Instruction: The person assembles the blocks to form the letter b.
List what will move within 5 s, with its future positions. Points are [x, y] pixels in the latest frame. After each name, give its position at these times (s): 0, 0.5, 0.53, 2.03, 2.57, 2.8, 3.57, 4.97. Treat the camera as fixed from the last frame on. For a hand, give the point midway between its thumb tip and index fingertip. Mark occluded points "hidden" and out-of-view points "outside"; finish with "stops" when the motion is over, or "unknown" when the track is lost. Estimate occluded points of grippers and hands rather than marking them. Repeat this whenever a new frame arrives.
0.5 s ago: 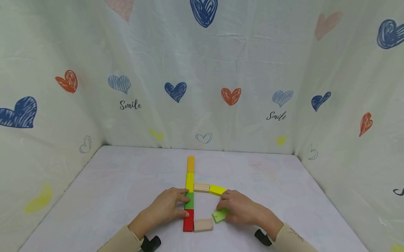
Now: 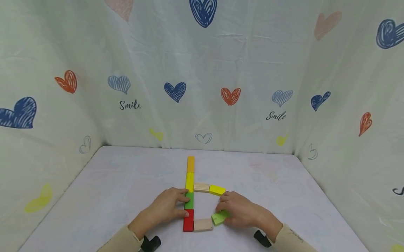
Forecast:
orange block: hidden [229, 193] [229, 193] hidden [230, 200] [231, 200] [229, 204] [230, 205]
right hand: [219, 221] [219, 223] [219, 223] [218, 221] [228, 204] [229, 205] [227, 208] [219, 193]

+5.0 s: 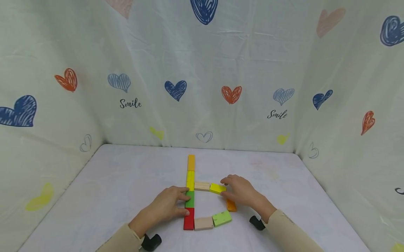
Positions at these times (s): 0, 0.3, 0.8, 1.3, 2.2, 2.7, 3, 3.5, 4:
right hand: [220, 192] [219, 193] [219, 192] [217, 217] [218, 220] [230, 202] stops

